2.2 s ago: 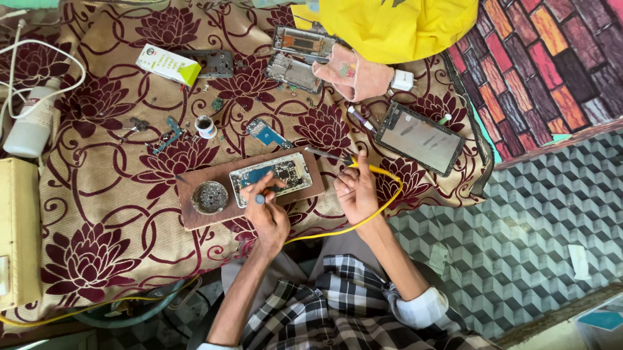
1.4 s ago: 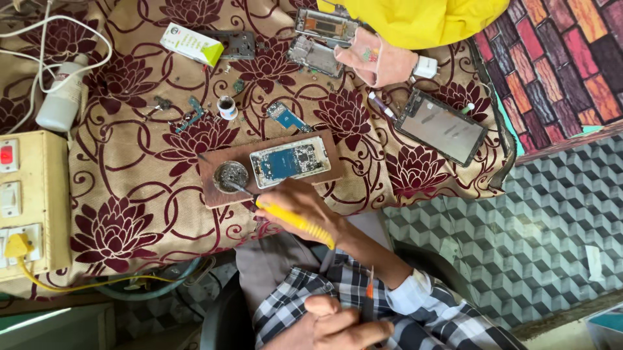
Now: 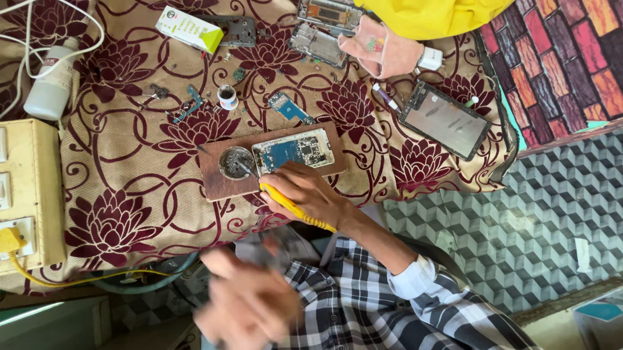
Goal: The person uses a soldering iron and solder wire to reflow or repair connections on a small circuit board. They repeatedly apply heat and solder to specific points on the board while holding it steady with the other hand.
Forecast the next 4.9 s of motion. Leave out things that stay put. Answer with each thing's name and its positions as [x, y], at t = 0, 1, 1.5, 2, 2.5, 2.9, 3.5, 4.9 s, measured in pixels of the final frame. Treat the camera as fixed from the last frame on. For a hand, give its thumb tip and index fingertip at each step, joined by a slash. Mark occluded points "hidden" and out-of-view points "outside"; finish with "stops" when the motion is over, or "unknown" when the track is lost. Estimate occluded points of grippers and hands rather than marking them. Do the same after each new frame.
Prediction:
yellow soldering iron: [276, 195] [272, 189] [277, 181] [273, 184] [275, 188] [279, 185] [380, 129] [375, 148]
small screwdriver with blue-grey cap: [261, 255] [188, 169] [194, 172] [182, 187] [202, 174] [194, 176] [272, 152] [284, 169]
left hand: [233, 249]/[250, 229] [189, 166]/[201, 163] [196, 168]/[207, 165] [176, 194]/[185, 177] [206, 170]/[211, 168] [199, 173]/[202, 164] [275, 151]/[278, 144] [284, 170]/[292, 155]
right hand: [264, 194]/[264, 183] [260, 192]/[260, 180] [265, 184]/[265, 169] [261, 184]/[262, 171] [261, 189]/[263, 176] [269, 189]/[271, 173] [382, 128]/[374, 120] [374, 140]/[367, 145]

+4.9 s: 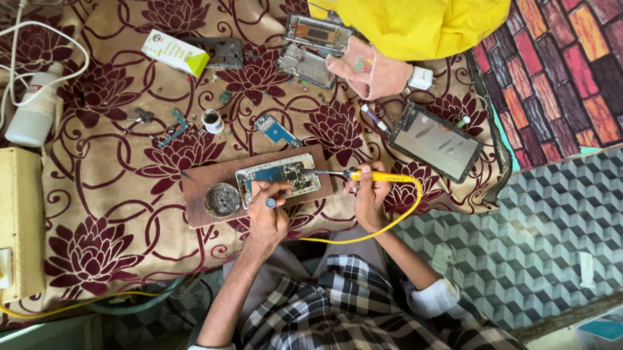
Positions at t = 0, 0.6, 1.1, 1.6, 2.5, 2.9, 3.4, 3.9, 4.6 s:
yellow soldering iron: [367, 176] [364, 174] [364, 177] [365, 176] [362, 176] [352, 166] [325, 113] [334, 130] [342, 142]
right hand: [366, 169]/[359, 173] [364, 168]/[356, 171] [361, 169]/[356, 173] [362, 168]/[356, 173] [358, 170]/[354, 174] [341, 158]/[345, 168] [309, 121]/[324, 127] [315, 139]/[325, 139] [333, 135]/[342, 150]

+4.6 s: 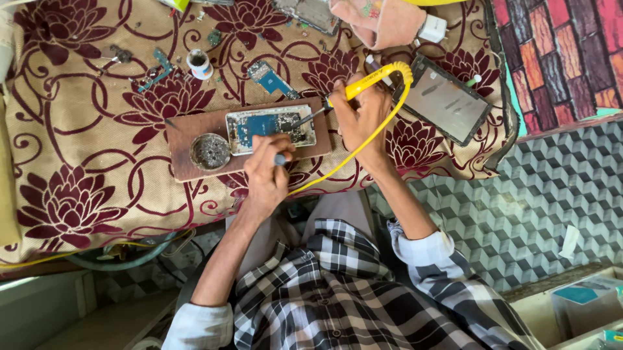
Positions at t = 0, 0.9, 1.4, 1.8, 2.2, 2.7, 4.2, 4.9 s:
yellow soldering iron: [347, 94] [361, 121] [366, 135] [362, 138] [358, 132] [356, 120] [353, 129] [354, 130]
small screwdriver with blue-grey cap: [280, 157] [262, 150] [258, 150] [261, 149] [262, 149] [263, 148] [270, 141] [268, 142]
left hand: [278, 156]/[288, 147] [265, 145]/[271, 144] [264, 142]/[273, 143] [265, 142]/[273, 144] [267, 143]/[274, 143] stops
right hand: [337, 86]/[346, 104] [357, 110]/[352, 126] [365, 126]/[356, 136] [362, 129]/[355, 138] [355, 123]/[350, 134] [352, 109]/[350, 124] [341, 122]/[345, 133] [342, 119]/[348, 132]

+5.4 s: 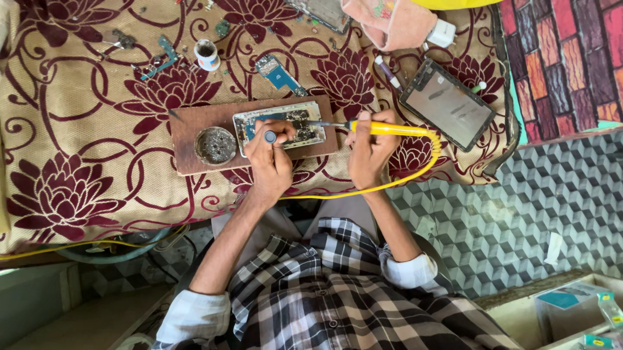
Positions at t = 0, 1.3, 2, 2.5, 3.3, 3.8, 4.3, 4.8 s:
yellow soldering iron: [368, 127] [372, 115] [368, 117] [366, 133] [382, 134] [366, 136] [312, 137] [275, 153]
small screwdriver with blue-grey cap: [273, 136] [276, 136] [278, 135] [279, 134] [273, 133] [280, 203] [360, 292] [133, 192]
left hand: [276, 134]/[284, 136] [280, 130]/[286, 138] [284, 129]/[288, 136] [283, 134]/[288, 135] [280, 128]/[286, 134] [295, 190]/[299, 187] outside/[368, 319] [119, 206]/[133, 181]
right hand: [362, 113]/[362, 125] [367, 101]/[368, 118] [362, 104]/[364, 119] [360, 121]/[363, 133] [382, 122]/[381, 127] [386, 125]/[369, 136] [303, 135]/[302, 135] [261, 152]/[270, 143]

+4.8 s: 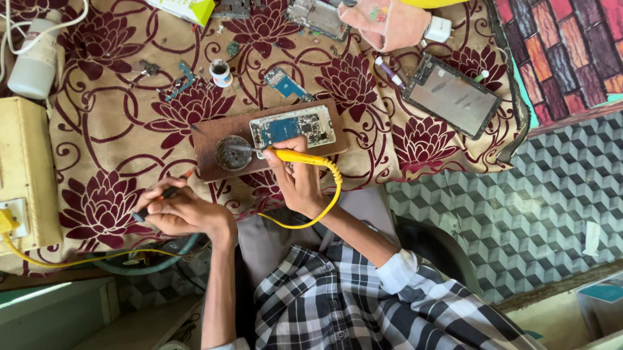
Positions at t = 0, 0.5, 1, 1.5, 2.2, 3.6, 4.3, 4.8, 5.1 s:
yellow soldering iron: [282, 155] [274, 155] [275, 159] [279, 142] [285, 149] [378, 132] [380, 134] [377, 133] [375, 135]
small screwdriver with blue-grey cap: [160, 197] [193, 177] [190, 179] [192, 180] [195, 179] [283, 146] [276, 146] [279, 146] [281, 149]
left hand: [148, 210]/[159, 188] [194, 177]/[208, 171] [194, 176]/[209, 174] [196, 176]/[211, 176] [201, 176]/[215, 175] [287, 139]/[293, 140] [281, 137]/[290, 140] [286, 135]/[292, 139] [289, 139]/[295, 140]
right hand: [270, 154]/[278, 146] [261, 154]/[271, 148] [263, 154]/[273, 150] [266, 143]/[275, 143] [279, 147]/[286, 147] [372, 133]/[368, 127] [379, 126]/[371, 132] [371, 129]/[367, 136] [369, 129]/[367, 136]

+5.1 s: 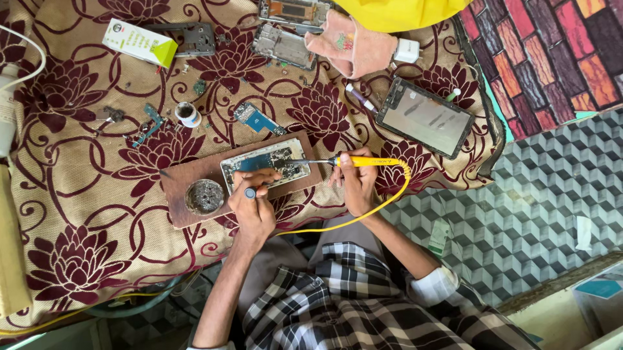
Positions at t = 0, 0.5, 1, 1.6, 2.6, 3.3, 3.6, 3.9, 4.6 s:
yellow soldering iron: [351, 161] [347, 168] [335, 187] [337, 184] [351, 149] [346, 140] [329, 113] [324, 108] [332, 123]
left hand: [262, 179]/[268, 180] [262, 183]/[272, 175] [264, 180]/[272, 174] [263, 181]/[273, 175] [263, 195]/[273, 182] stops
right hand: [345, 157]/[344, 163] [334, 164]/[338, 169] [321, 182]/[328, 179] [325, 183]/[330, 179] [348, 140]/[345, 147] [336, 131]/[339, 146] [314, 112]/[326, 127] [309, 111]/[320, 122] [315, 119]/[328, 138]

